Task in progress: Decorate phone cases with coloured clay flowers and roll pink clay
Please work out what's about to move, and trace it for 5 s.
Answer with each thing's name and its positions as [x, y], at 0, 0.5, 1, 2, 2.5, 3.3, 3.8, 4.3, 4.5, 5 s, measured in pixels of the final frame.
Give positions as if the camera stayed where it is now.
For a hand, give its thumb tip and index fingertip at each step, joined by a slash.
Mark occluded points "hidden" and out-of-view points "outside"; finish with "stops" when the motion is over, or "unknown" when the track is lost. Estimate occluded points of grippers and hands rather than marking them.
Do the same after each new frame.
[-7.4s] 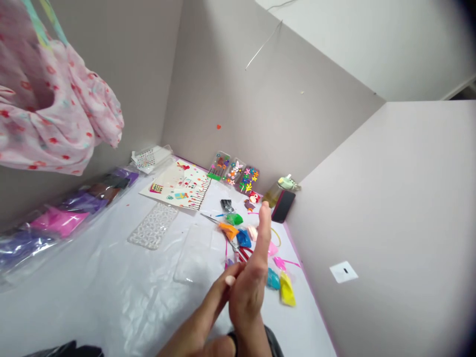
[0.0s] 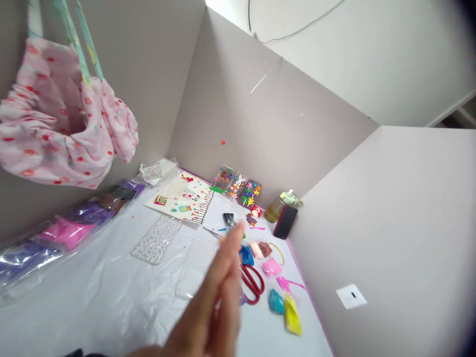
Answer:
pale pink clay roll: hidden hidden [193, 300] [113, 315] hidden hidden hidden hidden hidden hidden

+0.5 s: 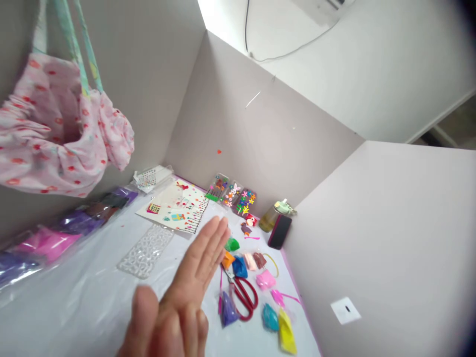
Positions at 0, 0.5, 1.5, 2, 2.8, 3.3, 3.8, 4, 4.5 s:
pale pink clay roll: hidden [181, 313] [93, 331] hidden hidden hidden hidden hidden hidden

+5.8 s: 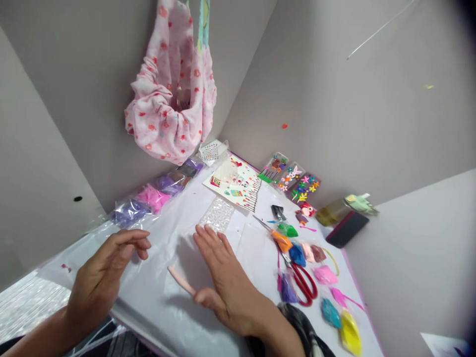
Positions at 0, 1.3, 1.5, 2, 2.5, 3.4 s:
textured clear phone case: [217, 215] [217, 215] [217, 215] [217, 215] [217, 215] [205, 218]
left hand: [131, 243]/[145, 237] [128, 244]/[142, 237] [126, 243]/[141, 236] [124, 241]/[136, 232] [125, 246]/[137, 234] [129, 247]/[142, 239]
right hand: [170, 330]/[184, 245] [141, 324]/[157, 250] [156, 311]/[161, 243] [142, 303]/[159, 241] [127, 335]/[142, 257] [203, 251]/[205, 228]

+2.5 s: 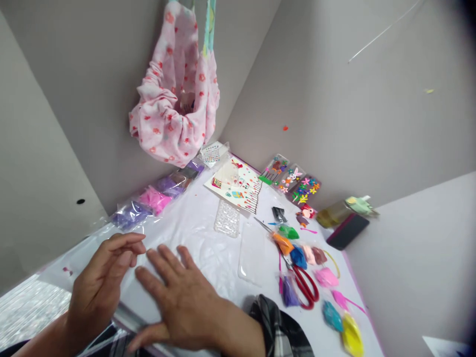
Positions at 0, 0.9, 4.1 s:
textured clear phone case: [228, 216] [206, 220] [204, 210]
right hand: [130, 340]/[145, 260] [205, 253]/[207, 231] [229, 261]/[215, 252]

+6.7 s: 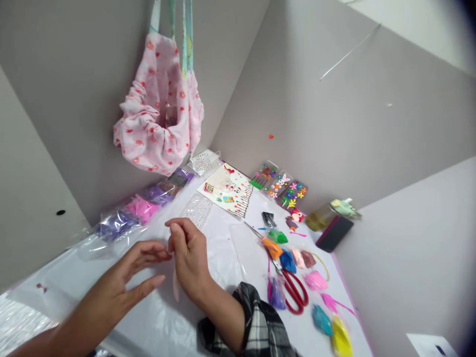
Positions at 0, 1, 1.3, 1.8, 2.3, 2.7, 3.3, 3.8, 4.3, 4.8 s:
pale pink clay roll: [176, 281] [171, 277] [180, 289] [177, 289] [186, 296] [186, 326] [197, 287] hidden hidden hidden
left hand: [159, 270]/[161, 250] [160, 271]/[170, 265] [170, 273]/[174, 278] [168, 275]/[178, 278] [176, 269]/[183, 276] [148, 249]/[151, 244] [147, 252]/[153, 247] [154, 254]/[161, 254] [146, 258]/[155, 255] [145, 258]/[154, 254]
right hand: [173, 222]/[162, 228] [191, 234]/[187, 222] [201, 231]/[195, 220] [211, 223]/[206, 217] [210, 237]/[202, 230] [154, 259]/[170, 225] [166, 252]/[182, 216] [160, 286]/[177, 240] [140, 345]/[165, 257] outside/[149, 272]

